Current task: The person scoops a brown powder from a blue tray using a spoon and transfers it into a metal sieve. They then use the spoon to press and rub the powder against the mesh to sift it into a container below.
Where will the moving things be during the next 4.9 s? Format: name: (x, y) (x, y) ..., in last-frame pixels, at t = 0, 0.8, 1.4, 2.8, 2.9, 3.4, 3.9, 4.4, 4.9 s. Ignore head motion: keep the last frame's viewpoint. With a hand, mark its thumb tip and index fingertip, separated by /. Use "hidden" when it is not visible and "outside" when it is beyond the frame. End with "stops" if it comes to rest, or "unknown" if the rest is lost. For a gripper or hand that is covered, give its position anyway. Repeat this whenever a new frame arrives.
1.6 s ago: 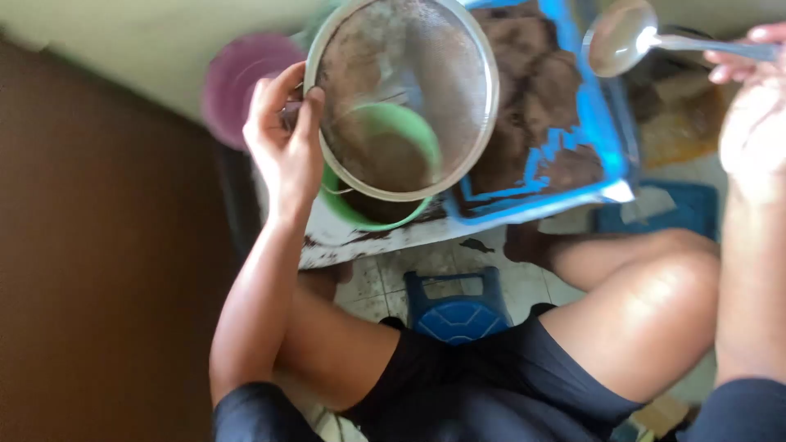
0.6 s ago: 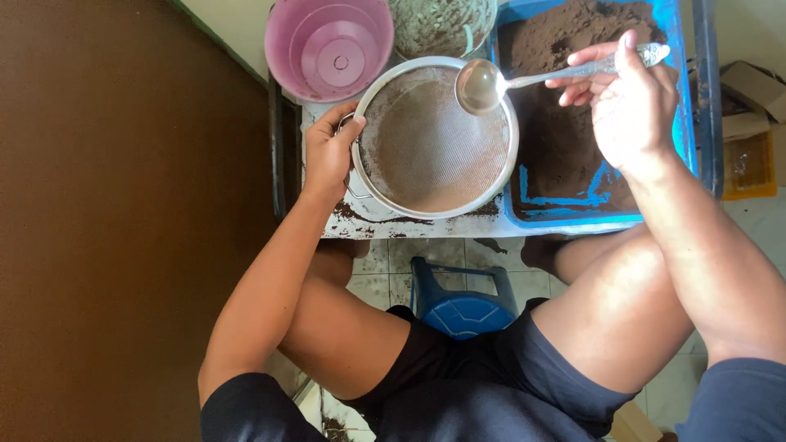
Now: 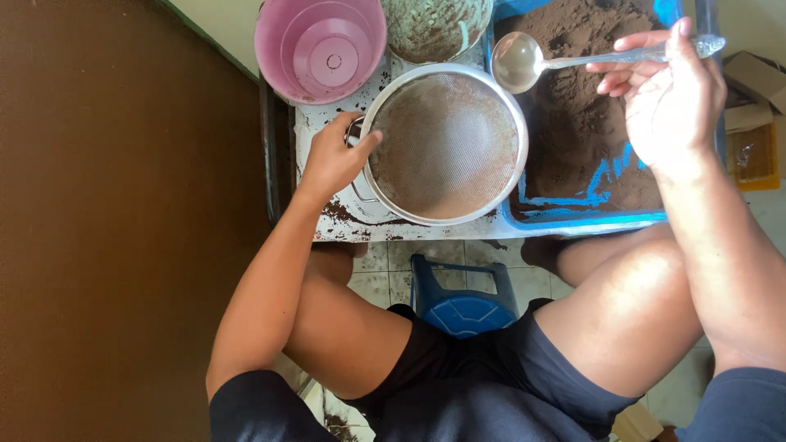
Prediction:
long metal spoon: (589, 59) (683, 103) (620, 130) (660, 72) (662, 71) (667, 64) (661, 57) (671, 59) (661, 55)
left hand: (374, 138)/(363, 119) (350, 101)/(336, 79) (391, 115)/(383, 90) (397, 127)/(389, 99) (396, 129)/(388, 101) (396, 129)/(388, 102) (399, 131)/(390, 106) (402, 131)/(394, 105) (425, 118)/(418, 82)
right hand: (691, 29)/(627, 46) (736, 68)/(718, 64) (656, 97)/(639, 94) (708, 42)/(698, 37) (710, 44)/(700, 34) (716, 37)/(709, 29) (708, 26)/(702, 17) (722, 31)/(717, 19) (713, 24)/(708, 16)

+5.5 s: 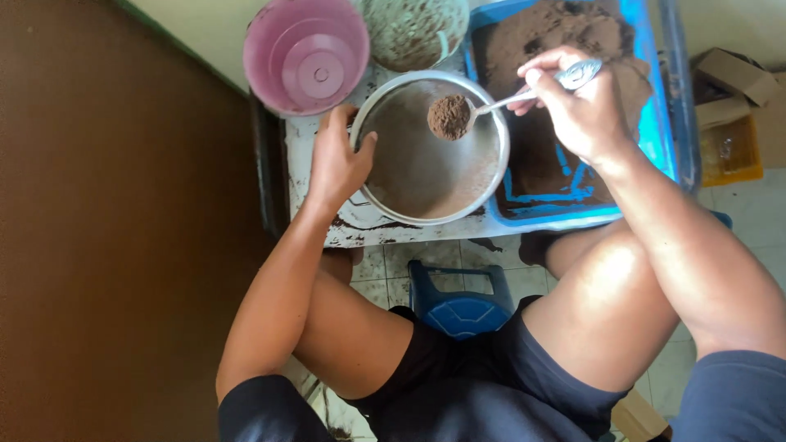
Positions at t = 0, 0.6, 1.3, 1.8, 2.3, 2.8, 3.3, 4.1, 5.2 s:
long metal spoon: (506, 101) (459, 128) (484, 103) (506, 83) (471, 119) (463, 141) (448, 171) (449, 176) (485, 122)
left hand: (370, 137)/(355, 111) (359, 133)/(357, 118) (372, 135)/(359, 126) (361, 127)/(359, 121) (354, 121)/(357, 118) (348, 121)/(355, 114) (349, 121)/(356, 116) stops
right hand: (533, 79)/(527, 71) (475, 121)/(467, 128) (495, 123)/(494, 119) (527, 109)/(522, 107) (485, 153)/(485, 135) (478, 169)/(476, 155) (464, 198)/(457, 186) (474, 195)/(460, 188) (506, 141)/(506, 147)

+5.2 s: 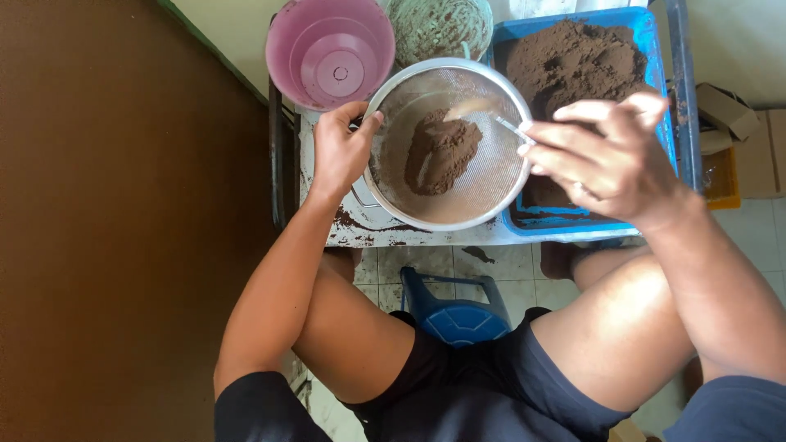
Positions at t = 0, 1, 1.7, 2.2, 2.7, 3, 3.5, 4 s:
round metal mesh sieve: (447, 144) (465, 120) (459, 122) (455, 128) (451, 134) (454, 140) (455, 149) (452, 149)
long metal spoon: (510, 128) (469, 150) (477, 142) (485, 135) (498, 154) (487, 164) (486, 168) (516, 150)
right hand: (530, 149)/(528, 154) (486, 181)/(469, 174) (504, 174)/(493, 168) (499, 162)/(493, 156) (523, 169)/(503, 174) (520, 179)/(496, 182) (524, 183)/(496, 188) (559, 177)/(537, 181)

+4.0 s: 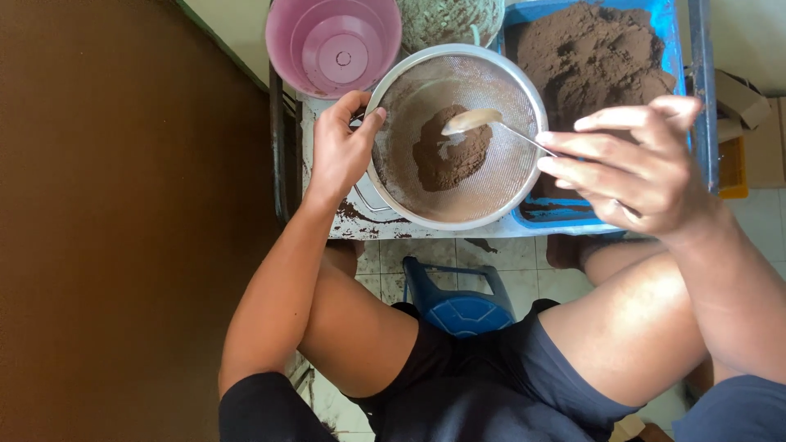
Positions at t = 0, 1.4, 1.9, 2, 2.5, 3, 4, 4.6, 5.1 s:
round metal mesh sieve: (456, 136) (461, 116) (461, 122) (463, 122) (465, 126) stops
long metal spoon: (522, 136) (617, 100) (663, 61) (623, 73) (533, 100) (506, 126) (505, 146) (505, 117) (505, 135)
right hand: (566, 164)/(542, 168) (644, 90)/(635, 74) (694, 69)/(690, 51) (652, 100)/(645, 90) (541, 129)/(540, 127) (521, 143)/(514, 143) (525, 147)/(517, 150) (517, 143)/(510, 137) (522, 159)/(514, 156)

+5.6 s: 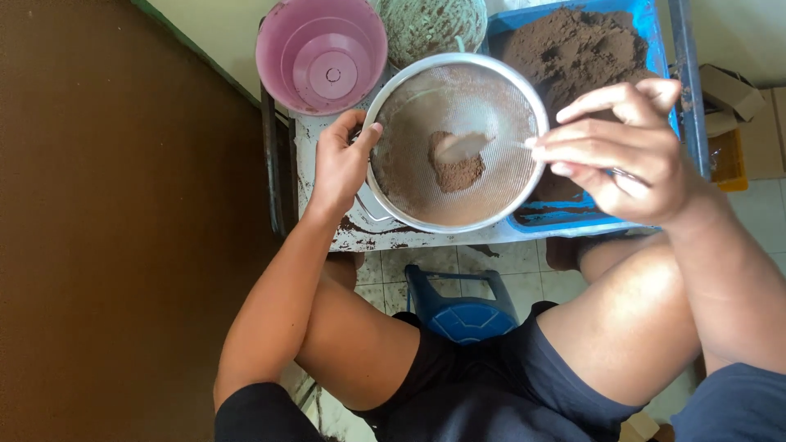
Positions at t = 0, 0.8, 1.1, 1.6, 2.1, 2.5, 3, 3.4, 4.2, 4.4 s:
long metal spoon: (516, 145) (480, 136) (483, 142) (490, 150) (487, 148) (492, 148) (480, 149) (488, 148) (485, 156) (491, 145)
right hand: (545, 157)/(539, 161) (500, 153)/(490, 153) (502, 158)/(490, 158) (515, 164)/(502, 162) (513, 167)/(495, 163) (519, 160)/(502, 165) (507, 169)/(488, 167) (512, 163)/(497, 167) (517, 175)/(496, 173) (517, 166)/(503, 167)

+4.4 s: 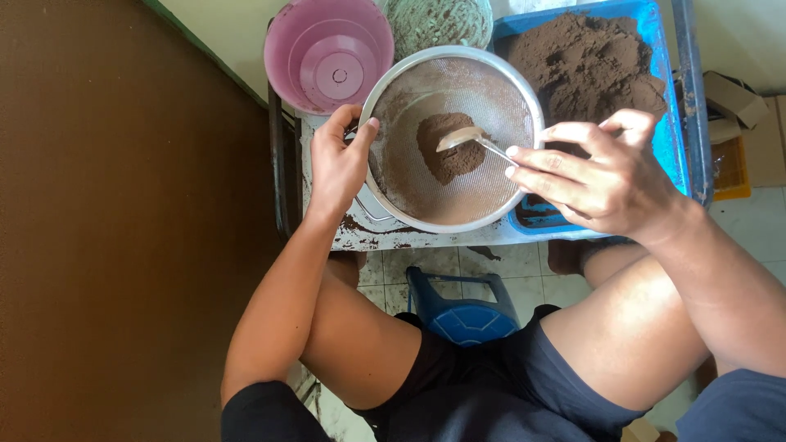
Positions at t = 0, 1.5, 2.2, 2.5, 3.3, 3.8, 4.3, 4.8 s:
round metal mesh sieve: (452, 139) (457, 144) (459, 144) (458, 145) (467, 134) (471, 133) (474, 133) (477, 122)
long metal spoon: (496, 150) (562, 110) (500, 143) (493, 154) (526, 132) (518, 128) (521, 129) (500, 137)
left hand: (372, 125)/(375, 118) (378, 131)/(381, 125) (379, 133)/(381, 129) (380, 133)/(381, 130) (390, 142)/(387, 134) (392, 142)/(391, 134) (394, 143)/(392, 136) (398, 145)/(393, 137)
right hand: (522, 171)/(508, 171) (590, 109)/(582, 103) (521, 155)/(510, 152) (516, 160)/(503, 159) (554, 126)/(539, 119) (536, 131)/(521, 123) (540, 134)/(531, 130) (503, 162)/(496, 153)

